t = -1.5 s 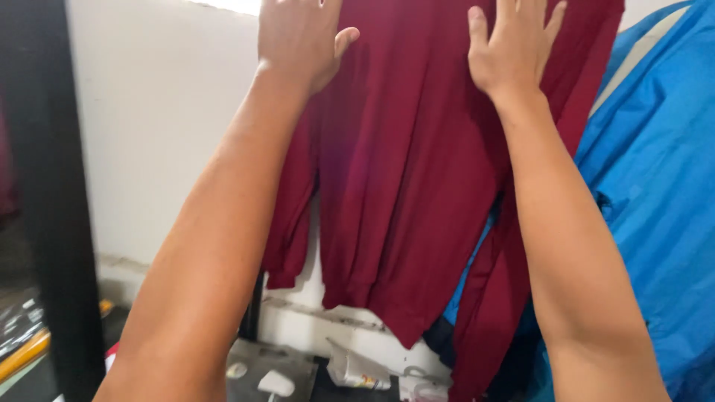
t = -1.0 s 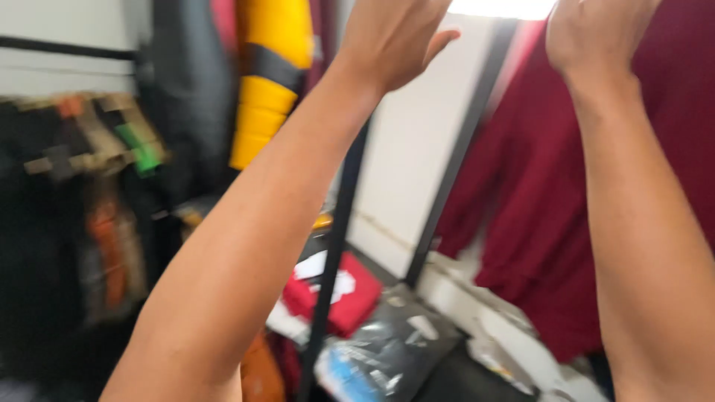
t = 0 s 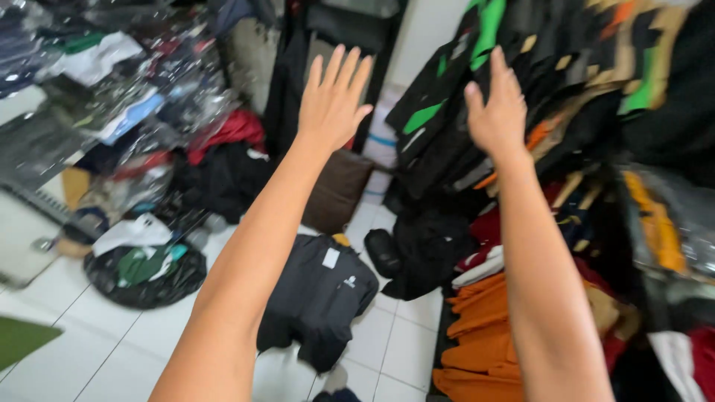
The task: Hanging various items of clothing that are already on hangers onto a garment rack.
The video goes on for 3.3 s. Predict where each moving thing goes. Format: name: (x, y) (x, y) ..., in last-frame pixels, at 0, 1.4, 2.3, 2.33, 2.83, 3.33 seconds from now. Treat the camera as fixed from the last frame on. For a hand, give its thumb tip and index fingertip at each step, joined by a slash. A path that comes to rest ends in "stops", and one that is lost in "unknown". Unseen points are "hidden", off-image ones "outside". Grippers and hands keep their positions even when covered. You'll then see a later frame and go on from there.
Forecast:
black jacket with white logo on hanger: (316, 296) (325, 298) (356, 352) (358, 358) outside outside
left hand: (370, 111)/(367, 57) (321, 250)/(318, 240) (351, 312)/(356, 294) (354, 319)/(359, 299) outside outside
right hand: (469, 89)/(500, 49) (366, 283)/(376, 277) (378, 391)/(399, 392) (378, 400)/outside outside unknown

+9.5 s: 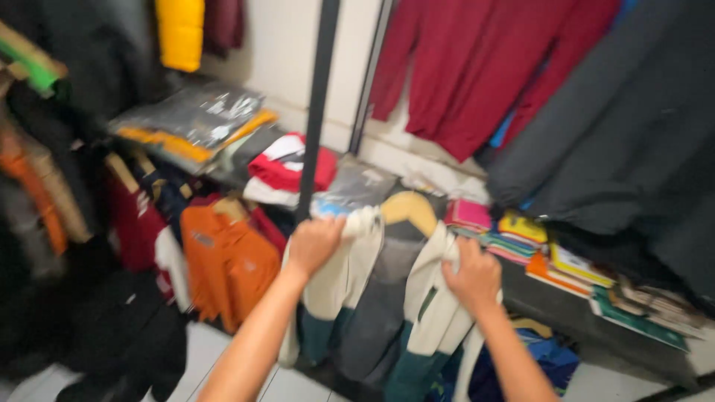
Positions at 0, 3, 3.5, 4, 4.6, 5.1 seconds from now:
cream, teal and grey jacket on hanger: (385, 301) (403, 95) stops

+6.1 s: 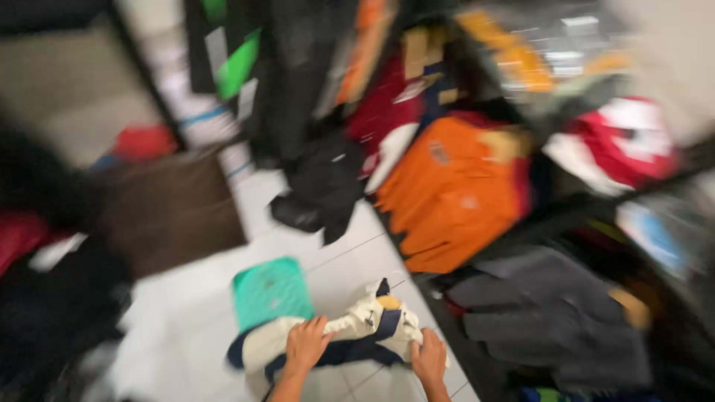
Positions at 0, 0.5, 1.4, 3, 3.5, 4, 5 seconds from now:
cream and navy jacket on hanger: (352, 344) outside outside outside stops
left hand: (337, 332)/(326, 321) (604, 367)/(599, 345) unknown
right hand: (413, 340)/(421, 329) outside unknown

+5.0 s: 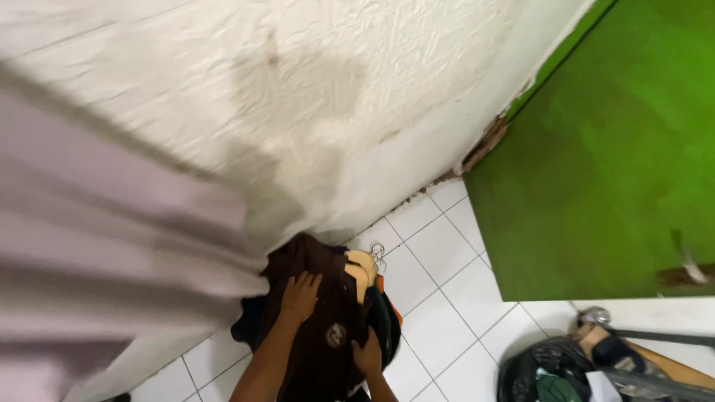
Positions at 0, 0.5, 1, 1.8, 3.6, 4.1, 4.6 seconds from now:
brown polo shirt on hanger: (318, 324) (311, 323) (288, 327) outside hidden hidden hidden
left hand: (317, 299)/(319, 273) (312, 268)/(321, 247) (250, 306)/(240, 289) outside unknown
right hand: (353, 340)/(370, 322) (351, 319)/(366, 308) (322, 300)/(333, 281) outside unknown

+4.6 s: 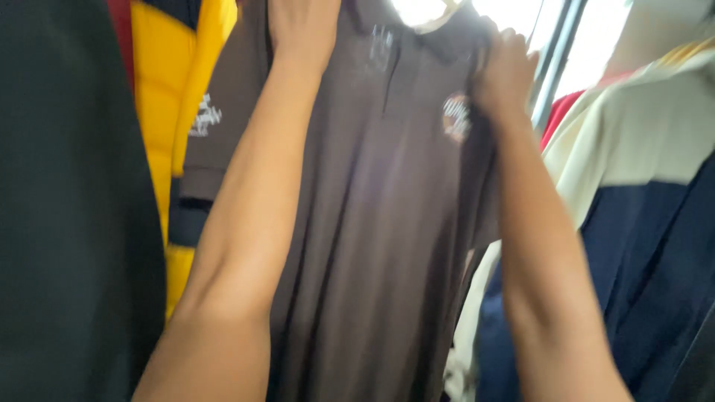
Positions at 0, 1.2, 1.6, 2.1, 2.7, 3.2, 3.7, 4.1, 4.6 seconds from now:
brown polo shirt on hanger: (374, 201) (356, 210) (356, 210) (356, 210) (356, 210) hidden hidden hidden hidden
right hand: (486, 50)/(495, 21) (460, 86)/(473, 54) (478, 86)/(507, 43) (615, 85)/outside outside unknown

